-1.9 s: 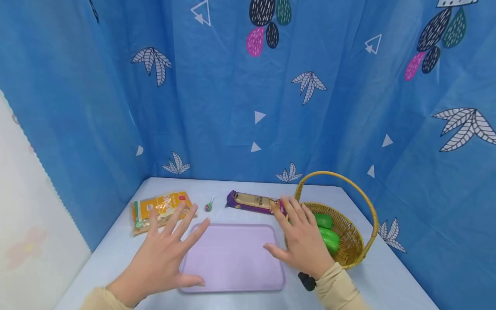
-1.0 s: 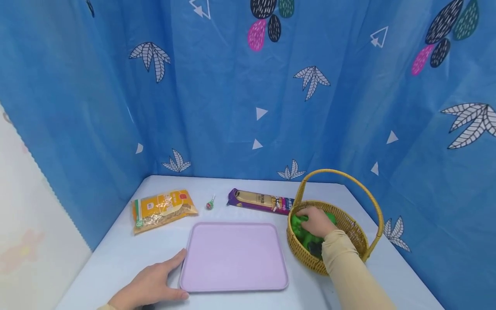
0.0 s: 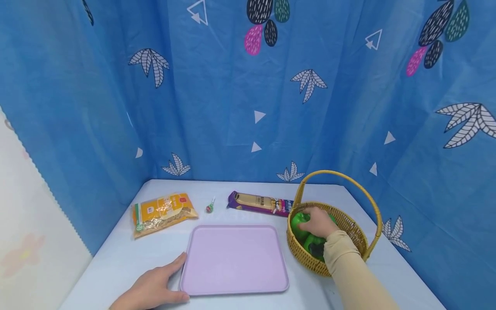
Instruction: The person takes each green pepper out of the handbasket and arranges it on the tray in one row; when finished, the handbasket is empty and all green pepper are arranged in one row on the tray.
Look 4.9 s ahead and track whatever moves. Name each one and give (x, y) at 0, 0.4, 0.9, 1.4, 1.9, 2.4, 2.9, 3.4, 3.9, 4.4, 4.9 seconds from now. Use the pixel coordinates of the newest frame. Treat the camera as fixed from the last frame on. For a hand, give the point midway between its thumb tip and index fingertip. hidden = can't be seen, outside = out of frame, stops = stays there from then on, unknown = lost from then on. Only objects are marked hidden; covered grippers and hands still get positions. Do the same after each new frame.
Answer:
green bell pepper: (301, 225) (297, 210) (223, 225) (200, 230) stops
green bell pepper: (313, 245) (313, 245) (313, 245) (313, 245) (313, 245) (313, 244) (312, 243) (304, 226) stops
right hand: (301, 222) (296, 207) (220, 222) (196, 228) (194, 228) (263, 203) (310, 236) (307, 213) (300, 220) (307, 216) (302, 218)

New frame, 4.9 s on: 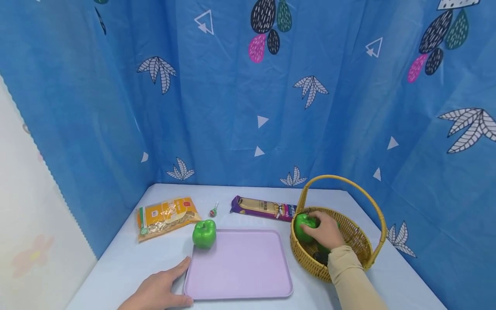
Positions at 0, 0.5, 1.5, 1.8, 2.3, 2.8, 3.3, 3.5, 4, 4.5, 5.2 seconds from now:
green bell pepper: (305, 228) (306, 228) (231, 233) stops
dark green bell pepper: (327, 227) (327, 227) (327, 227) (327, 227) (327, 227) (327, 227) (327, 227) (327, 227) (324, 227) (317, 228) (308, 232)
right hand: (306, 223) (305, 224) (228, 233) (224, 234) (224, 233) (229, 229) (303, 203) (322, 211) (325, 222) (317, 221) (307, 229)

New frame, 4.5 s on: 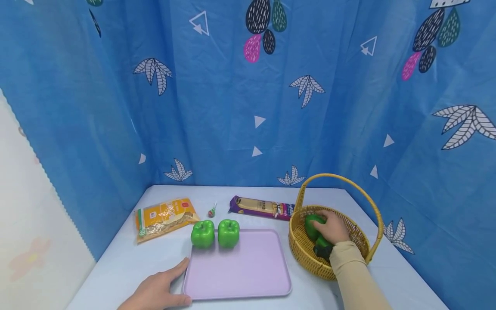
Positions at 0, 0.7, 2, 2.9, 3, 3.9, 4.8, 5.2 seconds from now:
dark green bell pepper: (315, 226) (306, 231) (308, 228) (308, 228) (308, 227) (311, 219) (250, 233) (249, 235)
right hand: (315, 220) (306, 228) (313, 222) (306, 225) (306, 225) (308, 213) (244, 233) (243, 233)

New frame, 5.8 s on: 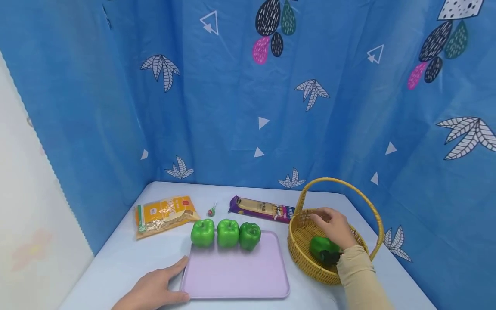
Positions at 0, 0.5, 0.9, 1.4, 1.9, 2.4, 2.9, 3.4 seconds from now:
green bell pepper: (324, 250) (322, 250) (318, 246) (316, 235) (312, 234) (313, 234) (314, 233) (308, 215)
right hand: (312, 216) (313, 240) (311, 235) (315, 230) (312, 229) (319, 224) (313, 227) (309, 212)

